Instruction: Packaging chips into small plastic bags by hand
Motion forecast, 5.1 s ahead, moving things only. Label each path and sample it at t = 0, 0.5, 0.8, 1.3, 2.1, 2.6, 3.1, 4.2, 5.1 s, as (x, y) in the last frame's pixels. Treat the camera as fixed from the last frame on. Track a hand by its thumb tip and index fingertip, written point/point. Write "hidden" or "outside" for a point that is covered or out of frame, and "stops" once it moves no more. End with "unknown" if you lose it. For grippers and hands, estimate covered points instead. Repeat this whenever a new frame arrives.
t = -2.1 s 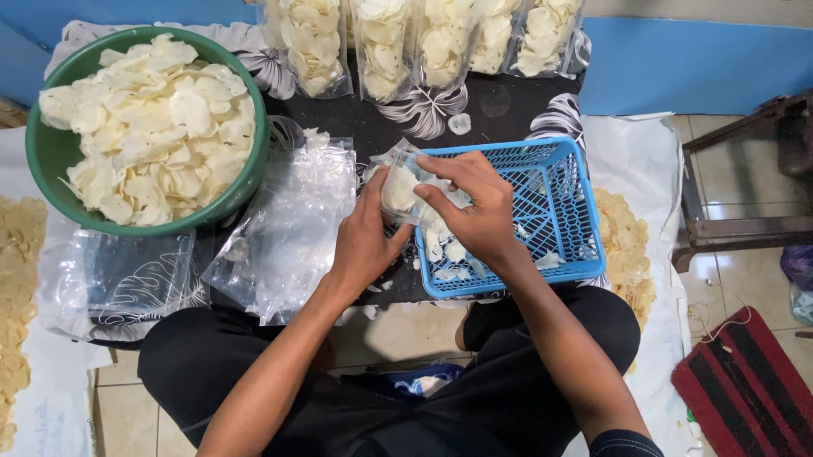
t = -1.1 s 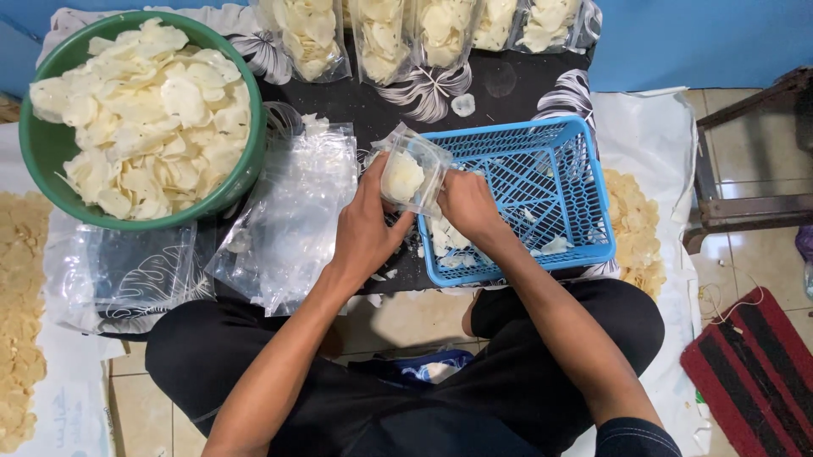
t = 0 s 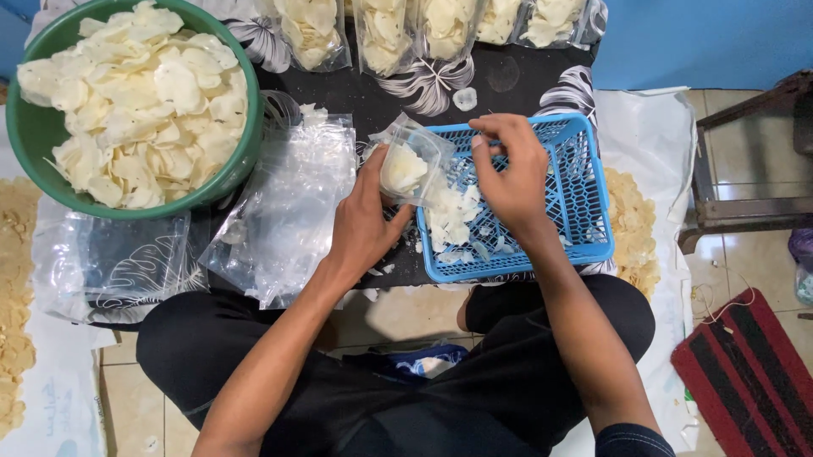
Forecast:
right hand: (475, 145)/(468, 130) (439, 191)/(442, 186) (461, 149)/(459, 134) (437, 144)/(424, 136) (453, 221)/(456, 189) (435, 193)/(445, 175) (451, 167)/(452, 167) (480, 140)/(460, 133) (440, 225)/(448, 178)

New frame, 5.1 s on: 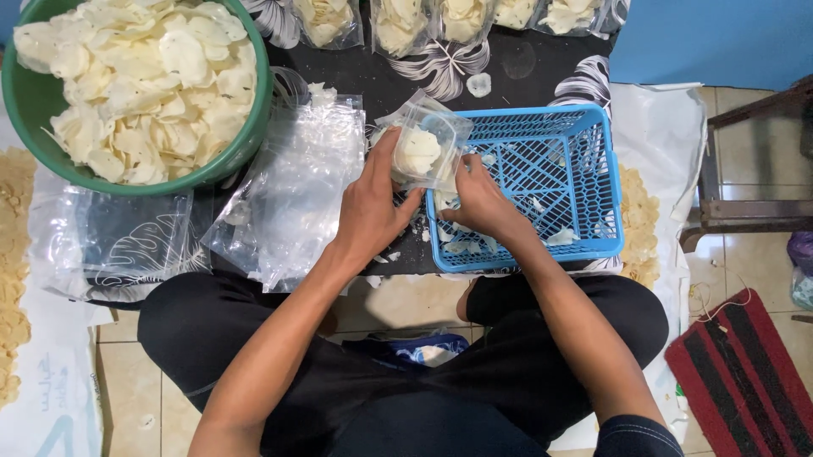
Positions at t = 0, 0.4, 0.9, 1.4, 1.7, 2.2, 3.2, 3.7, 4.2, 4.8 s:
right hand: (443, 213)/(454, 164) (441, 191)/(452, 174) (437, 177)/(450, 162) (481, 145)/(493, 115) (442, 155)/(457, 106) (471, 129)/(461, 109) (443, 175)/(445, 150) (442, 155)/(449, 158) (466, 114)/(479, 95) (475, 123)/(467, 106)

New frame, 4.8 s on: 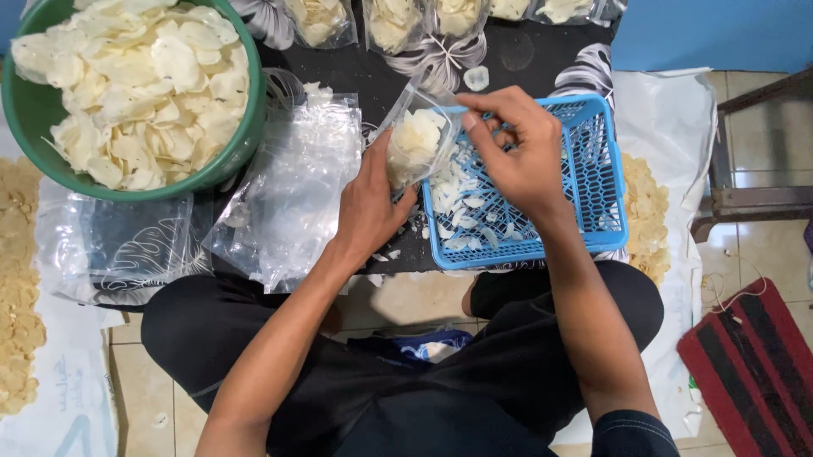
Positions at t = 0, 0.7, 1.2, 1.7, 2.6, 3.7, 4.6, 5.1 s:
right hand: (471, 118)/(463, 101) (450, 181)/(454, 174) (432, 179)/(445, 162) (433, 170)/(440, 165) (435, 180)/(443, 164) (441, 122)/(433, 102) (443, 197)/(439, 187) (449, 190)/(447, 179)

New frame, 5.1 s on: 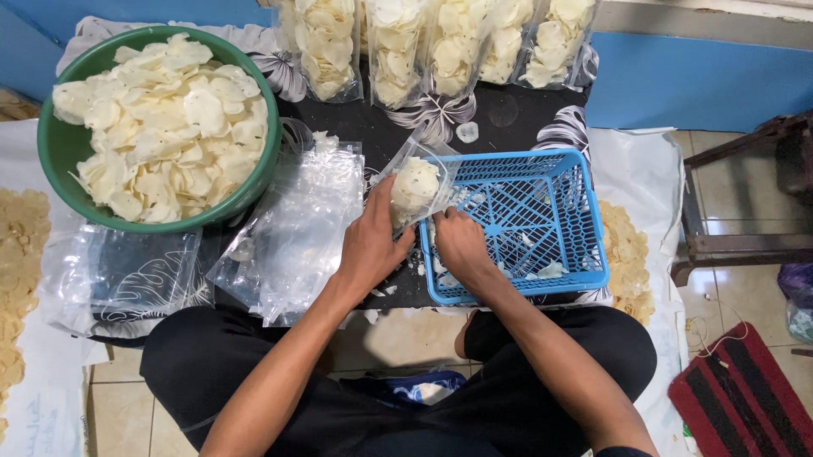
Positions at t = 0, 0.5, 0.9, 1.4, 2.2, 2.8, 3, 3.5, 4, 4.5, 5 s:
right hand: (443, 231)/(441, 220) (469, 162)/(464, 152) (481, 163)/(469, 155) (467, 281)/(490, 246) (437, 241)/(439, 226) (447, 249)/(440, 242) (444, 248)/(439, 244) (439, 262)/(436, 245) (461, 208)/(457, 203) (447, 171)/(433, 158) (469, 164)/(446, 161)

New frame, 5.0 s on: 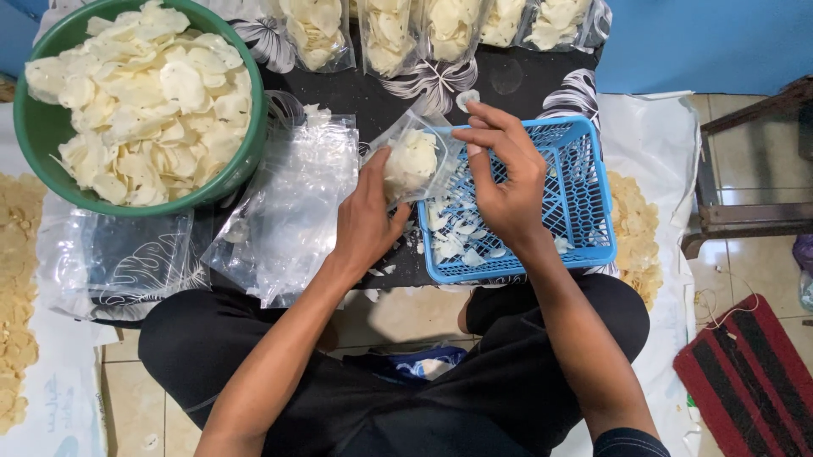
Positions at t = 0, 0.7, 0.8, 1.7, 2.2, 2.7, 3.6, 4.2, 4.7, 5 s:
clear plastic bag of chips: (413, 160) (445, 99) (449, 96) (462, 75) stops
double handful of white chips: hidden hidden hidden hidden hidden (163, 53) outside (477, 22) (533, 170) (524, 183)
left hand: (401, 201)/(389, 147) (402, 123)/(422, 73) (402, 117)/(424, 64) (92, 95)/(24, 107) (79, 69)/(50, 89) (104, 39)/(98, 69) (46, 18)/outside (451, 57)/(444, 4) (542, 147)/(526, 129) (515, 169)/(519, 157)
right hand: (478, 135)/(452, 131) (440, 148)/(470, 100) (434, 150)/(470, 103) (295, 143)/(322, 105) (231, 72)/(254, 39) (104, 35)/(162, 10) (83, 9)/(132, 10) (474, 60)/(479, 46) (570, 160)/(557, 153) (544, 180)/(544, 164)

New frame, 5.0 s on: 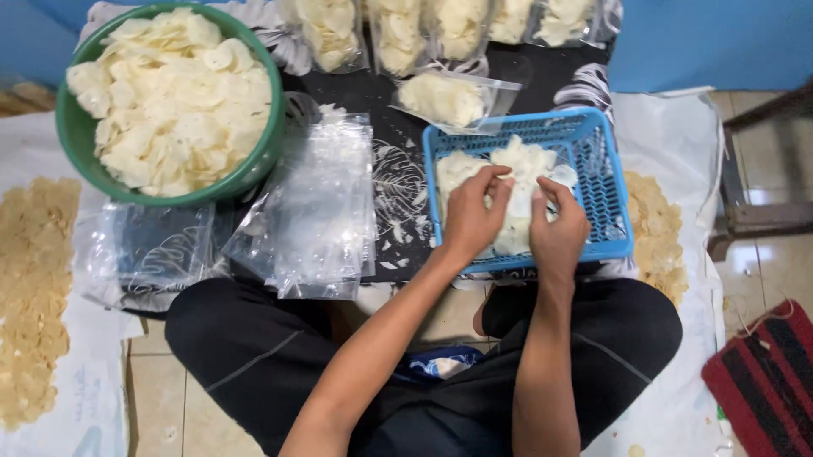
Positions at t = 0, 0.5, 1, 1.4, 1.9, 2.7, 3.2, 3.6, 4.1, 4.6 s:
double handful of white chips: hidden hidden (213, 111) (198, 88) (165, 57) (505, 126) (547, 175) (545, 191) stops
left hand: (506, 182)/(510, 171) (131, 110)/(102, 114) (186, 90)/(157, 125) (173, 78)/(187, 91) (158, 59)/(161, 55) (510, 133)/(505, 106) (561, 179)/(540, 163) (528, 198)/(534, 178) (318, 84)/(270, 49) (148, 60)/(126, 85)
right hand: (537, 194)/(537, 178) (268, 143)/(264, 116) (200, 90)/(265, 64) (193, 75)/(226, 62) (179, 62)/(187, 39) (517, 126)/(533, 98) (559, 177)/(563, 169) (573, 185)/(574, 175) (416, 113)/(416, 93) (209, 49)/(248, 11)

